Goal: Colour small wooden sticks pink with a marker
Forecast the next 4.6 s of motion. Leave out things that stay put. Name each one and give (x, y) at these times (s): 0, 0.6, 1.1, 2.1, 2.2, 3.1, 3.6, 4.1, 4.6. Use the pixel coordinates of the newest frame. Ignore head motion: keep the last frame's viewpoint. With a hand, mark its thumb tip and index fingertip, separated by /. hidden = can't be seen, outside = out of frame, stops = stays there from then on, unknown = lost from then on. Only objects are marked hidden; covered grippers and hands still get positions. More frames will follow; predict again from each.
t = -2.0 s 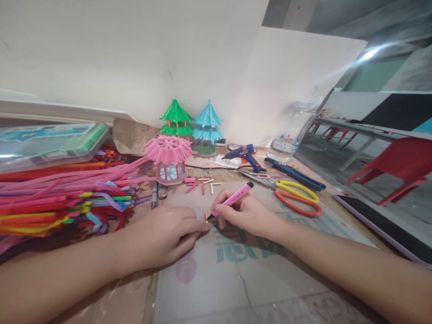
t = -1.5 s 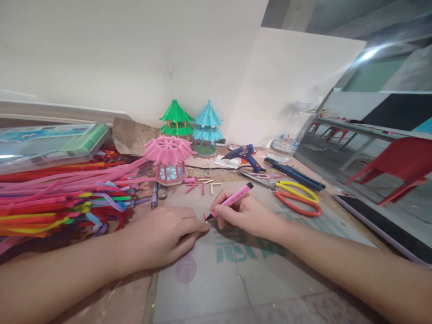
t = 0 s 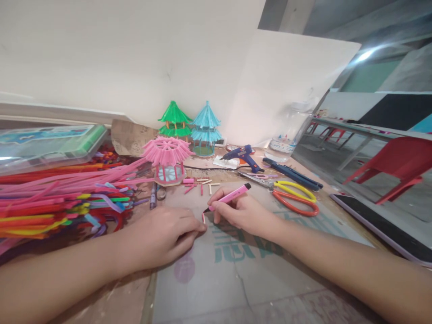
left hand: (194, 231)/(203, 236) (193, 230)/(203, 236) (193, 231)/(202, 236) (191, 231)/(200, 236) (191, 230)/(200, 235) (192, 230)/(199, 235) (203, 228)/(201, 218) (202, 228)/(202, 220) (202, 228)/(200, 217)

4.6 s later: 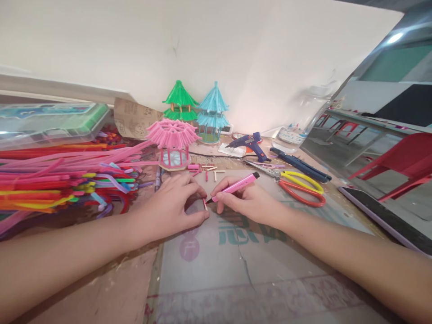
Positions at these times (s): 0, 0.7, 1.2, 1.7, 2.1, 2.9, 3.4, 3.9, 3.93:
left hand: (206, 211)/(204, 201) (205, 211)/(201, 201) (204, 211)/(202, 202) (202, 199)/(202, 201) (197, 198)/(203, 204) stops

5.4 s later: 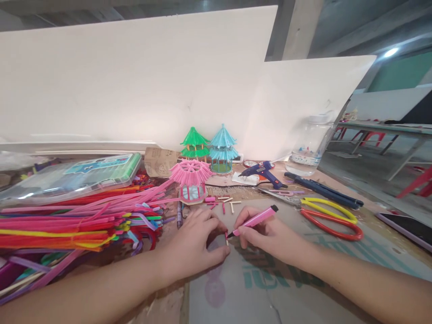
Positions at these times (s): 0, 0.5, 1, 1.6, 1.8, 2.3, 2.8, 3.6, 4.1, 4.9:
pink marker: (253, 221) (260, 229) (254, 222) stops
left hand: (223, 247)/(225, 237) (220, 247)/(221, 235) (219, 242)/(221, 234) (218, 243)/(222, 234) (218, 242)/(222, 234) (221, 244)/(221, 235) (216, 231)/(223, 235) stops

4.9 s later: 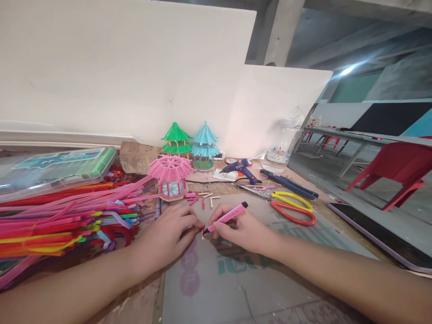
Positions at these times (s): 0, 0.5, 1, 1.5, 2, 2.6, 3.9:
pink marker: (226, 218) (227, 215) (227, 218) (228, 214) (227, 214) (240, 203) (229, 215)
left hand: (195, 227)/(201, 233) (196, 228)/(205, 231) (196, 226)/(204, 233) (196, 226)/(206, 230) (197, 227)/(205, 233) (199, 227)/(208, 227) (200, 228)/(207, 222)
right hand: (211, 228)/(212, 228) (211, 224)/(214, 225) (211, 230)/(211, 230) (211, 224)/(212, 222) (212, 222)/(213, 224) (226, 208)/(228, 211) (214, 215)/(213, 220)

